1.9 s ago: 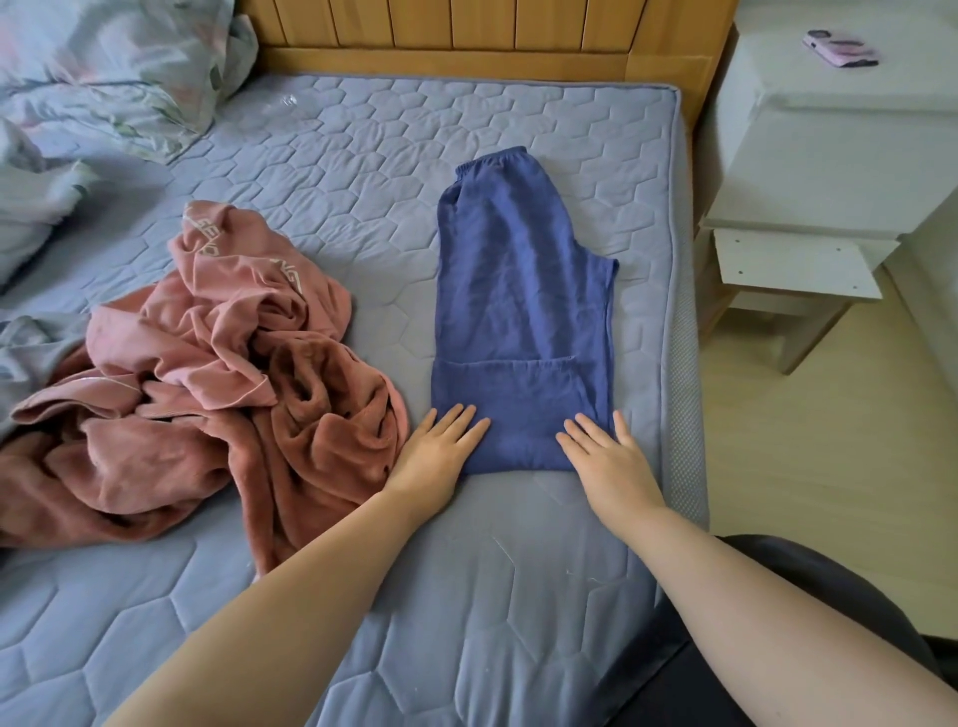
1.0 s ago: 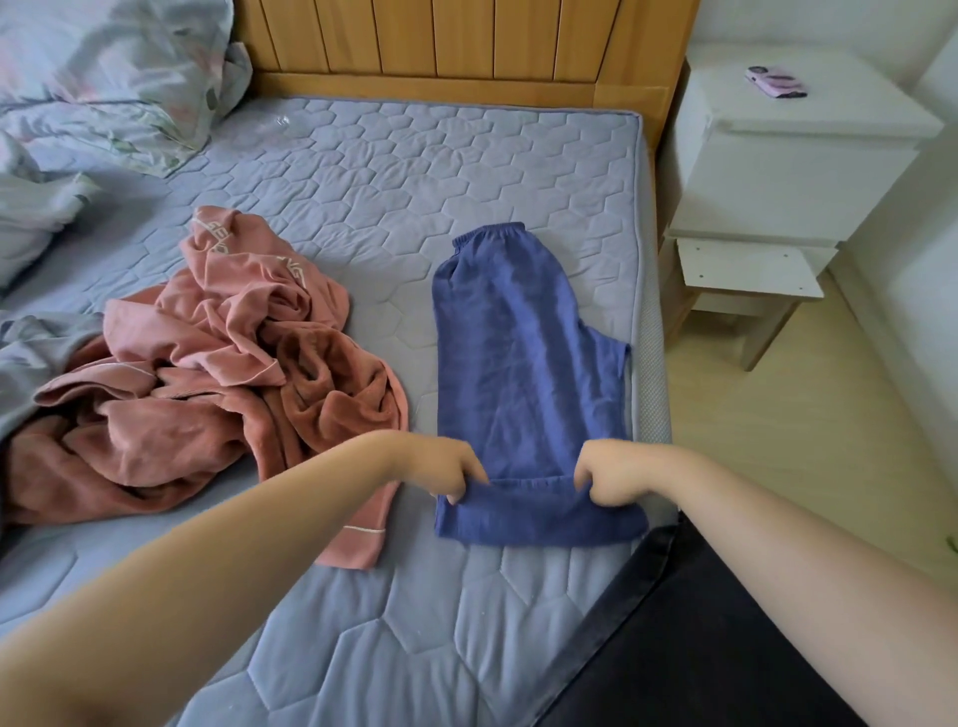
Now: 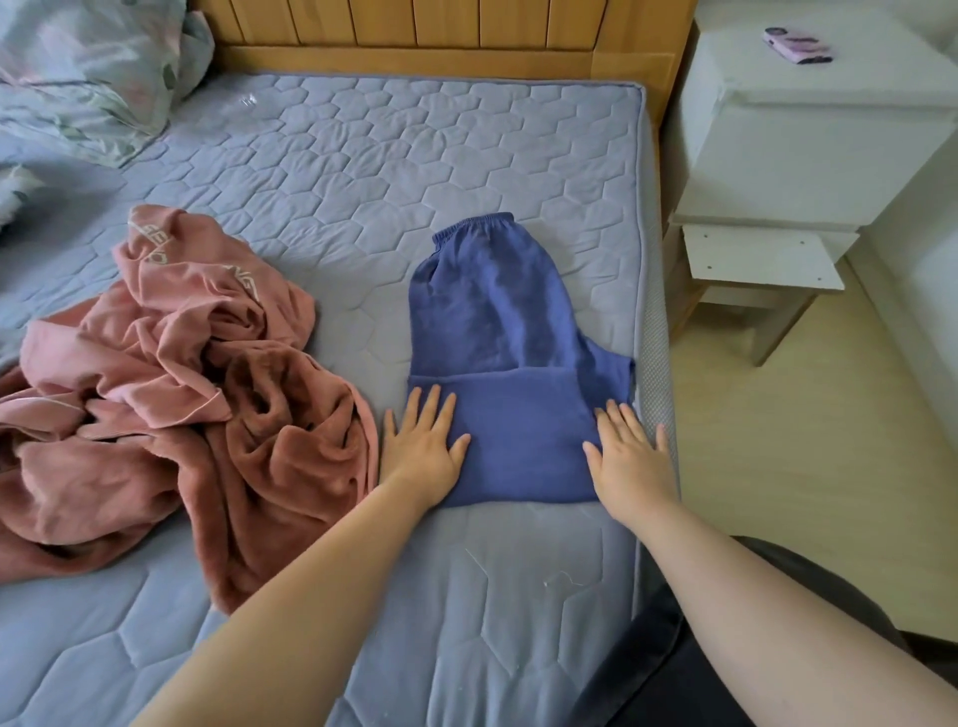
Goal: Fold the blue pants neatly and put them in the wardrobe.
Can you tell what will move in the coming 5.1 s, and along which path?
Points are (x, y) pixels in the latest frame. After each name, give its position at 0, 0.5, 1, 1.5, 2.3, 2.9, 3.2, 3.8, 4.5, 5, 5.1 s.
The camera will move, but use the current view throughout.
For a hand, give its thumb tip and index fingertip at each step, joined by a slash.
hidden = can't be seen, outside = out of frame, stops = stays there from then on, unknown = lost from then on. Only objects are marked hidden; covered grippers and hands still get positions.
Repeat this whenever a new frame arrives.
blue pants: (512, 372) (510, 366) (512, 397) (518, 417) (523, 402) (515, 400) (517, 387) (508, 392) (512, 407) (520, 446) (535, 496)
left hand: (466, 430)/(450, 389) (432, 495)/(460, 438) (438, 482)/(463, 500) (433, 423)/(432, 429) (492, 465)/(510, 424) (547, 456)/(556, 427) (534, 413)/(548, 413) (573, 419)/(566, 431) (472, 513)/(499, 448) (442, 515)/(456, 528) (443, 543)/(457, 552)
right hand: (589, 437)/(603, 402) (578, 474)/(530, 418) (590, 490)/(585, 508) (605, 408)/(588, 406) (638, 433)/(665, 430) (630, 447)/(638, 458) (599, 478)/(594, 471) (600, 491)/(588, 499) (581, 481)/(562, 434) (619, 495)/(620, 507) (640, 511)/(635, 517)

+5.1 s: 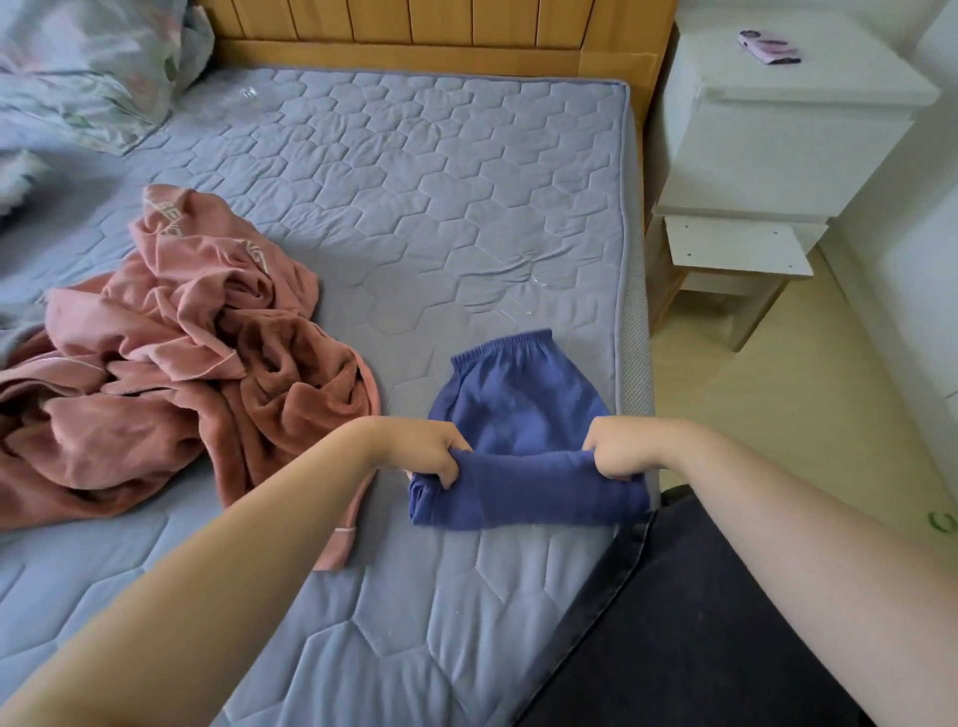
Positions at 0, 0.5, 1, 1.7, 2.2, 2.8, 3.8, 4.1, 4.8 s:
blue pants: (524, 442) (513, 404) (516, 388) (507, 398) (499, 388) (499, 394) (504, 349) (519, 382) (519, 387)
left hand: (442, 484)/(454, 492) (426, 369)/(437, 352) (485, 356)/(482, 330) (430, 419)/(415, 432) (479, 451)/(471, 433) (435, 464)/(443, 445) (427, 296)/(439, 287) (484, 339)/(493, 330) (461, 359)/(432, 360)
right hand: (618, 458)/(613, 460) (584, 351)/(572, 345) (563, 331)/(564, 303) (575, 403)/(596, 417) (538, 409)/(549, 365) (572, 431)/(539, 370) (605, 358)/(590, 355) (572, 399)/(558, 373) (573, 389)/(585, 414)

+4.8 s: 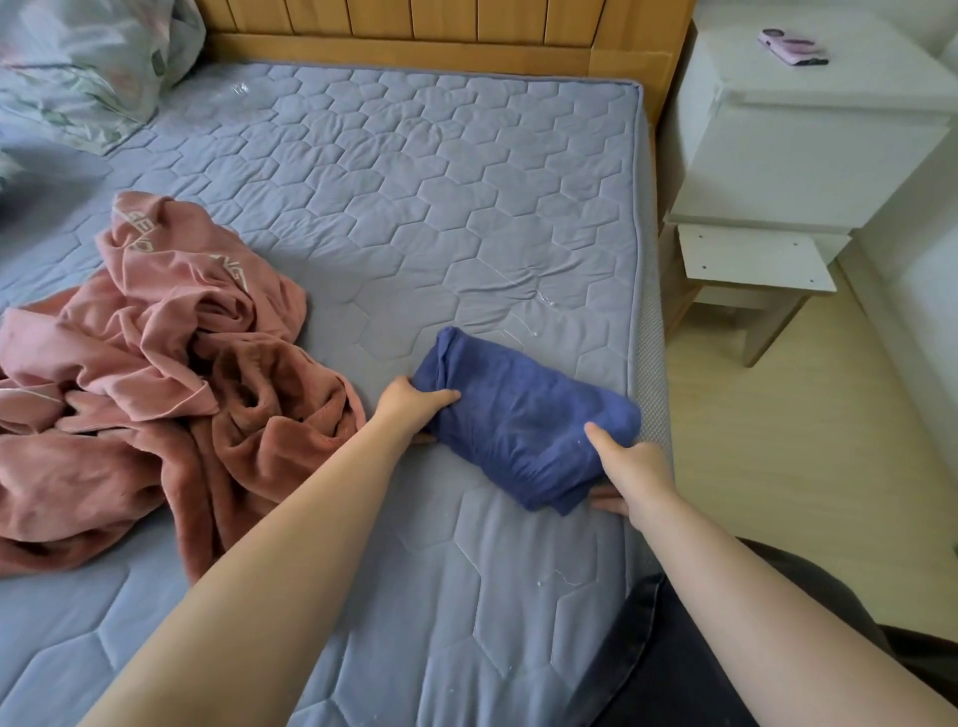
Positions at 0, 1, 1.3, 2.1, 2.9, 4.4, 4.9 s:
blue pants: (524, 420) (532, 445) stops
left hand: (460, 388)/(429, 387) (422, 415)/(433, 421) (525, 486)/(518, 431) (499, 465)/(502, 461) (475, 476)/(463, 466) (533, 443)/(505, 390) (537, 460)/(513, 398)
right hand: (583, 424)/(596, 450) (584, 465)/(605, 486) (601, 434)/(603, 451) (554, 477)/(589, 443) (627, 441)/(625, 433) (630, 384)/(638, 409) (588, 447)/(602, 445)

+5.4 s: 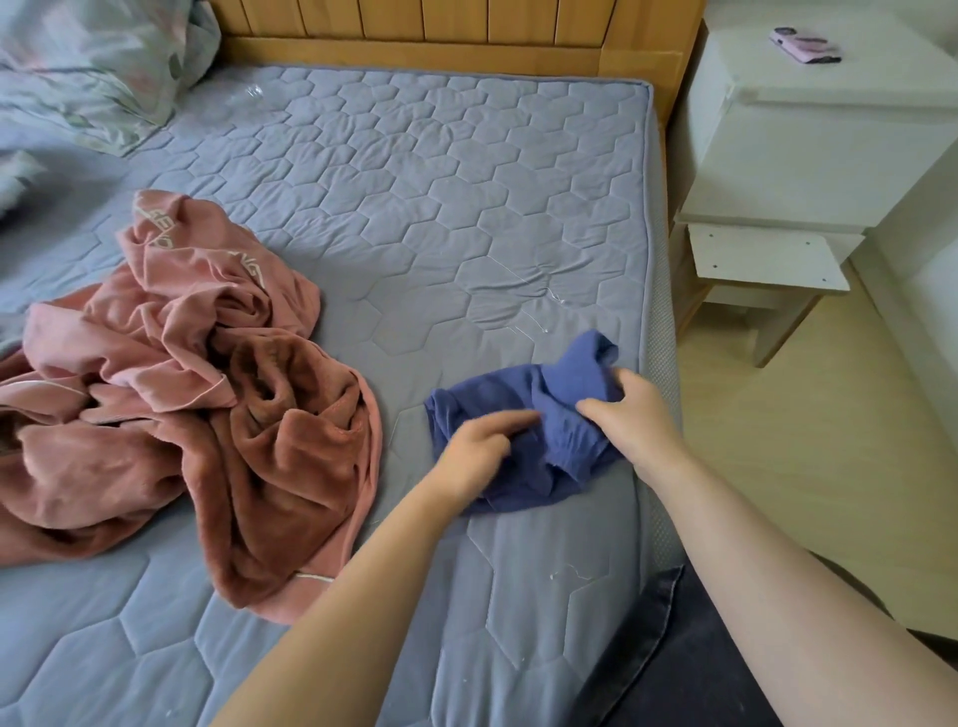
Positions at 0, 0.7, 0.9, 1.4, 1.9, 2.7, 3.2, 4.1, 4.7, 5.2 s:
blue pants: (539, 427) (490, 428) (477, 428) (472, 432) (515, 410) outside hidden hidden hidden hidden
left hand: (507, 443)/(542, 418) (471, 400)/(462, 410) (435, 410)/(436, 412) (446, 410)/(426, 429) (486, 386)/(494, 398) outside unknown
right hand: (582, 400)/(583, 389) (499, 459)/(503, 421) (512, 467)/(492, 440) (469, 518)/(453, 475) (526, 432)/(523, 439) outside unknown

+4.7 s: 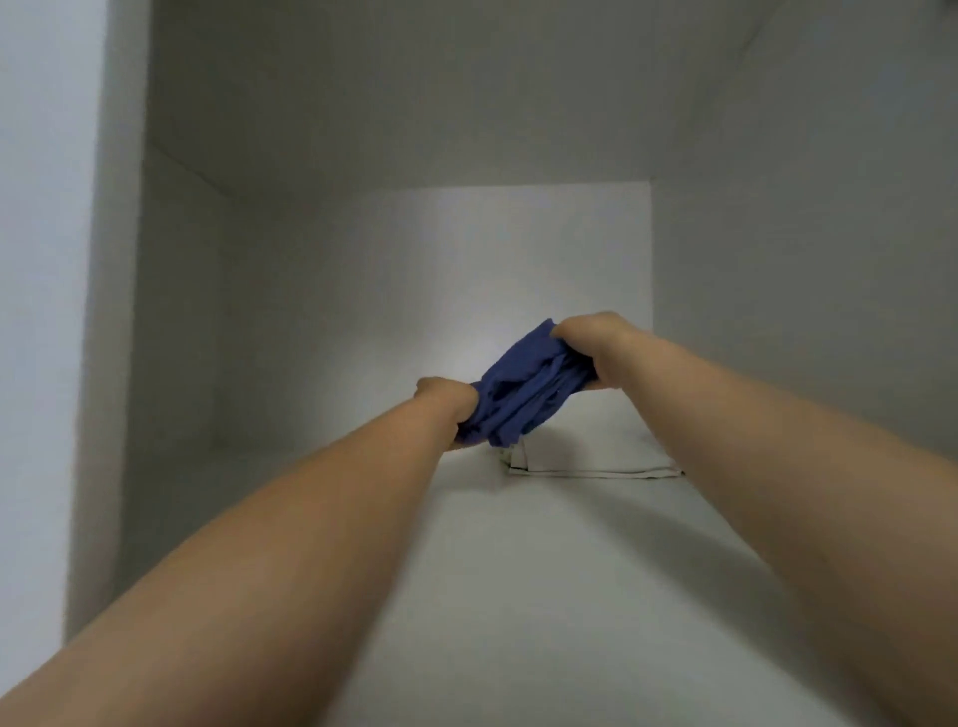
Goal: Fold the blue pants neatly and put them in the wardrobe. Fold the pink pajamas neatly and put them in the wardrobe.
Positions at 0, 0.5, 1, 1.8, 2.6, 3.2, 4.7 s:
blue pants: (524, 385) (527, 341) (565, 422) (576, 419) (557, 461) (442, 709) hidden
left hand: (462, 394)/(452, 391) (476, 462)/(470, 437) (471, 482)/(463, 473) (473, 490)/(466, 479) (398, 439)/(403, 366) unknown
right hand: (553, 347)/(555, 350) (559, 314)/(555, 319) (619, 400)/(637, 411) (547, 450)/(550, 421) (484, 440)/(481, 396) outside unknown

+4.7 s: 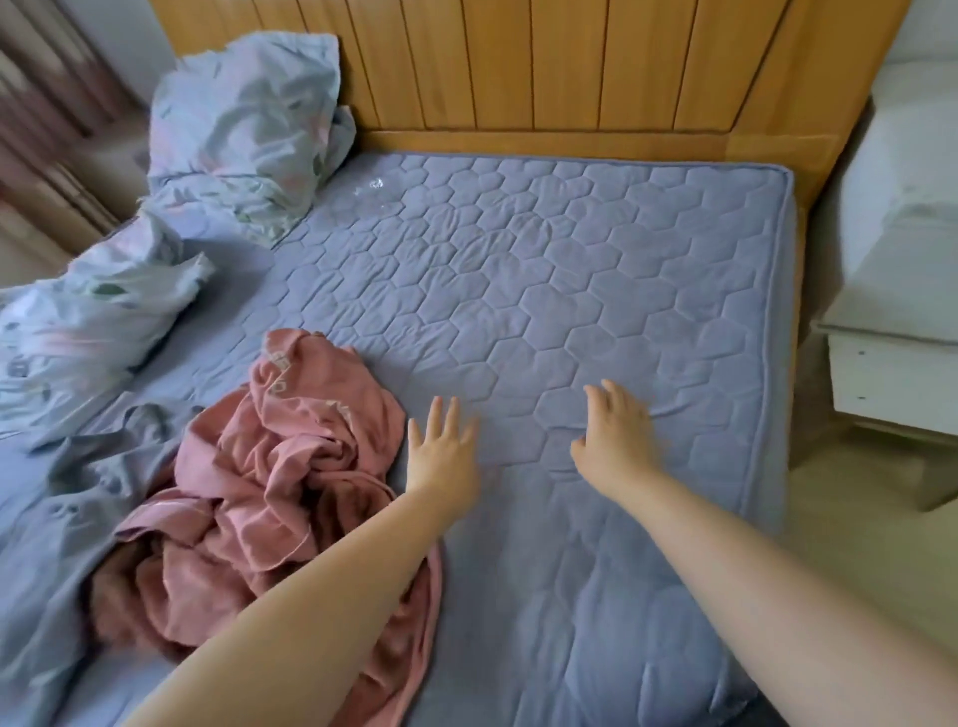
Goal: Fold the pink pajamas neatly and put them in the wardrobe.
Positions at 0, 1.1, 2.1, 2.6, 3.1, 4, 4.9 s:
pink pajama top with white piping: (277, 457) (388, 449) (557, 423) (620, 445) (612, 458) (640, 441) (591, 418)
rust-brown fleece garment: (187, 592) (187, 592) (187, 592) (219, 515) (207, 521) (275, 503) (275, 503)
left hand: (474, 465)/(473, 405) (459, 397)/(452, 342) (581, 373)/(589, 348) (464, 558)/(466, 517) (336, 433)/(341, 429) (586, 517)/(600, 475) (546, 437)/(545, 389)
right hand: (576, 432)/(591, 381) (546, 433)/(576, 390) (614, 397)/(614, 375) (564, 433)/(606, 403) (530, 478)/(553, 436) (694, 529)/(690, 516) (690, 456)/(702, 446)

